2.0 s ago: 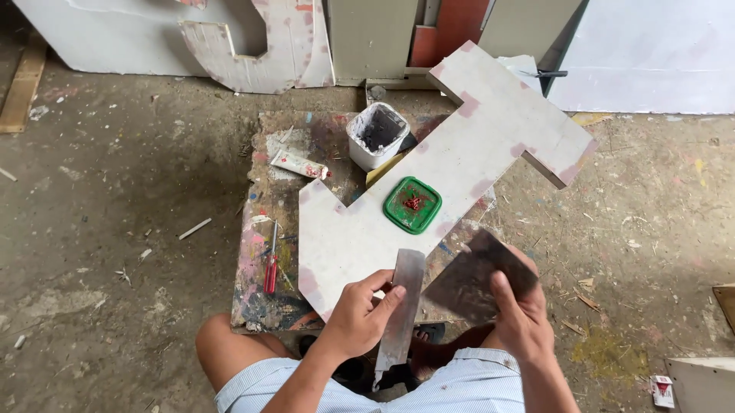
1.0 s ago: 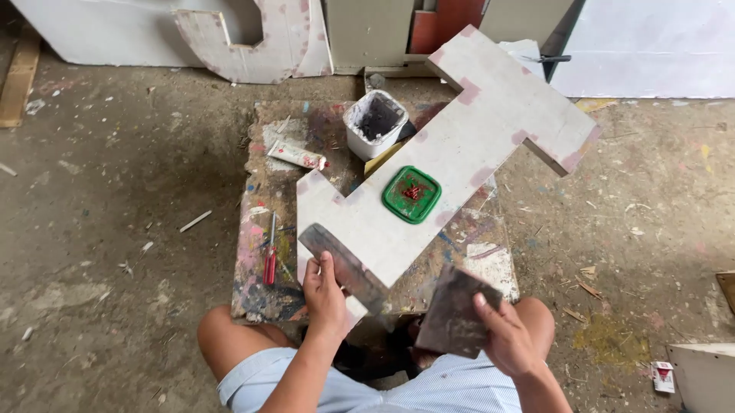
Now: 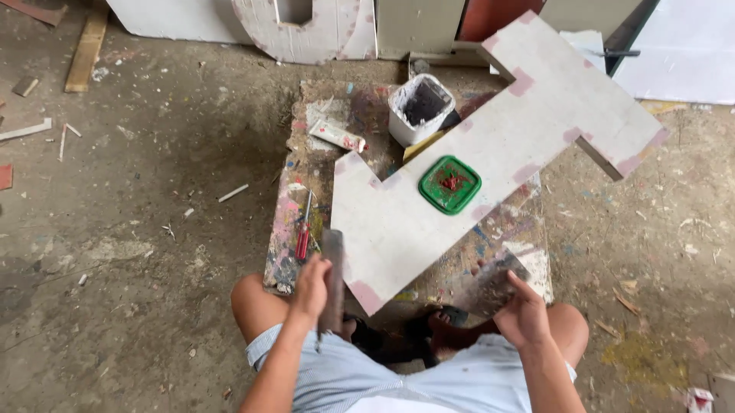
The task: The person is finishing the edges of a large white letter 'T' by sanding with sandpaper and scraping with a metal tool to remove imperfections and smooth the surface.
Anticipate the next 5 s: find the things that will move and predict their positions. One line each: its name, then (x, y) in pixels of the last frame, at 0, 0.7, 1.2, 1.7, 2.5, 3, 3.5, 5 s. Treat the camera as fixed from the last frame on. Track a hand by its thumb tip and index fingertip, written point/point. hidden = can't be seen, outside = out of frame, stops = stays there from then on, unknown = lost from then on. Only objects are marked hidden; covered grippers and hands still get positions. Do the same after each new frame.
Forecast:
long narrow metal scraper blade: (332, 281) (330, 232) (337, 235) (331, 239) (396, 207) (399, 202) (379, 222) (523, 282)
wide rectangular metal scraper: (491, 287) (454, 256) (444, 264) (443, 265) (468, 266) (449, 272) (430, 309) (651, 282)
white wooden T/1-shaped cutout with pink filler patches: (485, 158) (485, 158) (485, 158) (485, 158) (485, 158) (487, 155) (472, 176) (474, 179)
left hand: (324, 259)/(335, 272) (328, 218)/(332, 226) (333, 220)/(336, 231) (327, 221)/(331, 234) (401, 194)/(385, 173) (402, 189)/(392, 171) (385, 203)/(374, 178) (535, 269)/(528, 276)
right hand: (509, 271)/(491, 260) (470, 247)/(461, 249) (457, 249)/(447, 251) (456, 253)/(445, 254) (486, 245)/(479, 245) (466, 264)/(456, 251) (445, 293)/(422, 274) (653, 287)/(645, 273)

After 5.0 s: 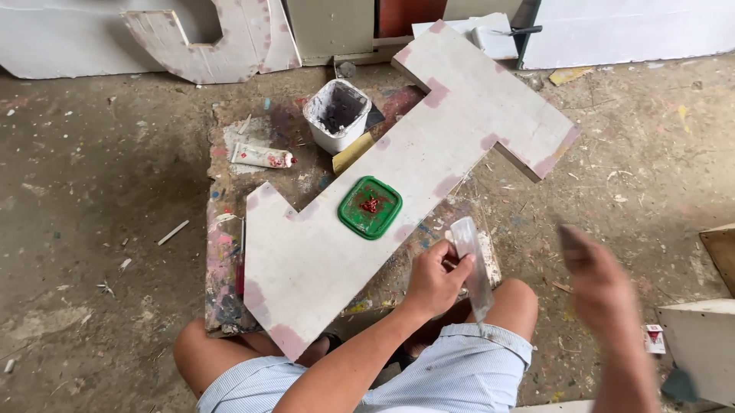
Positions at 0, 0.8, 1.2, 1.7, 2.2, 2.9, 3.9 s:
long narrow metal scraper blade: (472, 267) (425, 273) (450, 253) (460, 228) stops
wide rectangular metal scraper: (577, 248) (621, 262) (471, 287) (466, 261) (444, 259) stops
green square plastic lid: (370, 208) (370, 208) (370, 208) (370, 208) (371, 208) (345, 98) (340, 106)
left hand: (470, 258)/(466, 265) (417, 265)/(418, 273) (449, 261)/(447, 258) (384, 250)/(354, 197) (379, 243)/(358, 193) (352, 138)/(316, 90) (256, 318)/(226, 309)
right hand: (579, 252)/(572, 239) (638, 258)/(625, 242) (483, 268)/(486, 261) (480, 250)/(490, 256) (480, 239)/(488, 231) (470, 240)/(482, 232) (485, 246)/(495, 237)

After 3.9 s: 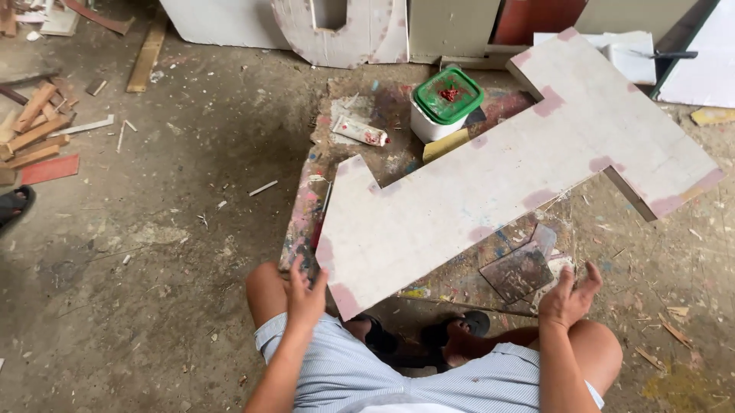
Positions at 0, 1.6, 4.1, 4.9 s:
white wooden T/1-shaped cutout with pink filler patches: (496, 180) (491, 176) outside outside
left hand: (326, 268)/(301, 255) (300, 223)/(319, 244) outside outside
right hand: (568, 269)/(583, 262) (608, 193)/(543, 198) outside (325, 13)/(311, 33)

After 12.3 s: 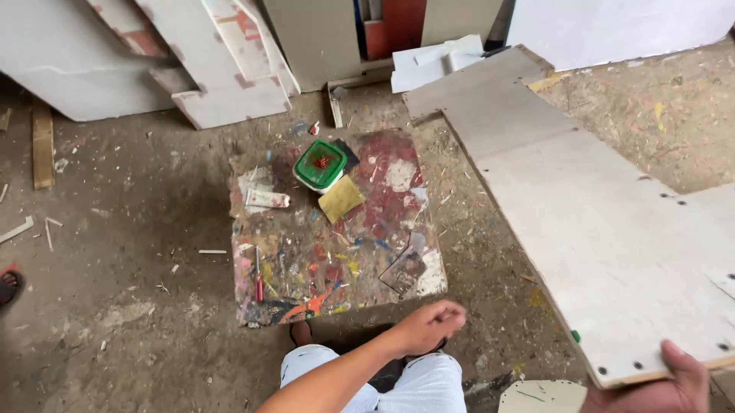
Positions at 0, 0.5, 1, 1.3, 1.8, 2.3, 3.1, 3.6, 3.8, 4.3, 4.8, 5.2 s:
white wooden T/1-shaped cutout with dark screw holes: (580, 218) (473, 241) (410, 245) (390, 245) (368, 233) (361, 222) (354, 227) (354, 227) (354, 227) (354, 227) (359, 225) (362, 223)
left hand: (461, 319)/(465, 319) (422, 271)/(439, 286) (378, 286)/(377, 289) (341, 284)/(339, 289) (306, 278)/(315, 287) (297, 270)/(294, 285) (246, 296)/(250, 301) (237, 352)/(237, 338) (247, 382)/(252, 369) (249, 375)/(248, 367) (264, 324)/(256, 315) (269, 332)/(264, 321)
right hand: (654, 343)/(651, 319) (529, 362)/(532, 355) (449, 390)/(440, 385) (495, 400)/(486, 407) (466, 412)/outside (463, 359)/(461, 364) (440, 308)/(438, 312) (426, 308)/(425, 311) (424, 331)/(422, 341) (433, 328)/(430, 335) (437, 335)/(438, 334) (380, 303)/(384, 292)

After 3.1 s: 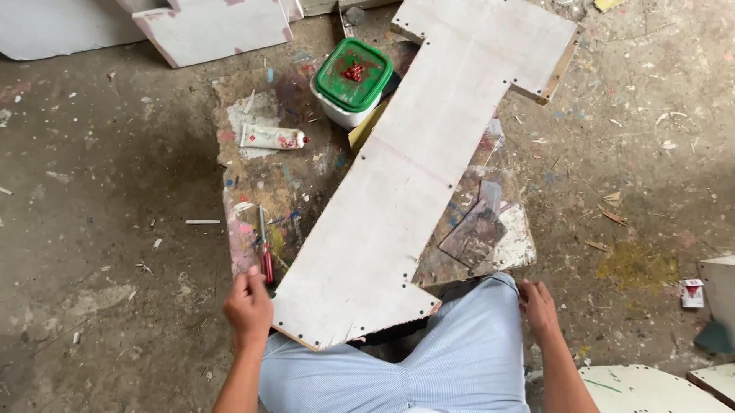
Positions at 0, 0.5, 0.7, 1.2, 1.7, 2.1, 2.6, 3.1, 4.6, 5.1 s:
green square plastic lid: (354, 75) (354, 75) (354, 75) (354, 75) (354, 75) (354, 75) (354, 75) (354, 69) (288, 63) (288, 63)
white plastic tub of filler: (347, 100) (347, 100) (347, 100) (347, 100) (347, 100) (347, 100) (347, 100) (350, 93) (293, 86) (293, 86)
yellow sandpaper piece: (365, 128) (365, 128) (365, 128) (365, 128) (365, 128) (365, 128) (365, 128) (365, 128) (326, 135) (316, 136)
left hand: (254, 273)/(261, 279) (245, 351)/(245, 330) (263, 393)/(269, 373) (265, 381)/(262, 368) (284, 312)/(270, 298) (291, 321)/(281, 306) (349, 172)/(310, 143) (362, 116)/(319, 96) (301, 152)/(302, 149) (384, 93)/(380, 74)
right hand: (525, 282)/(518, 288) (506, 282)/(500, 285) (511, 315)/(507, 329) (515, 309)/(510, 319) (529, 320)/(526, 317) (452, 278)/(453, 262) (482, 210)/(493, 196) (474, 212)/(489, 196) stops

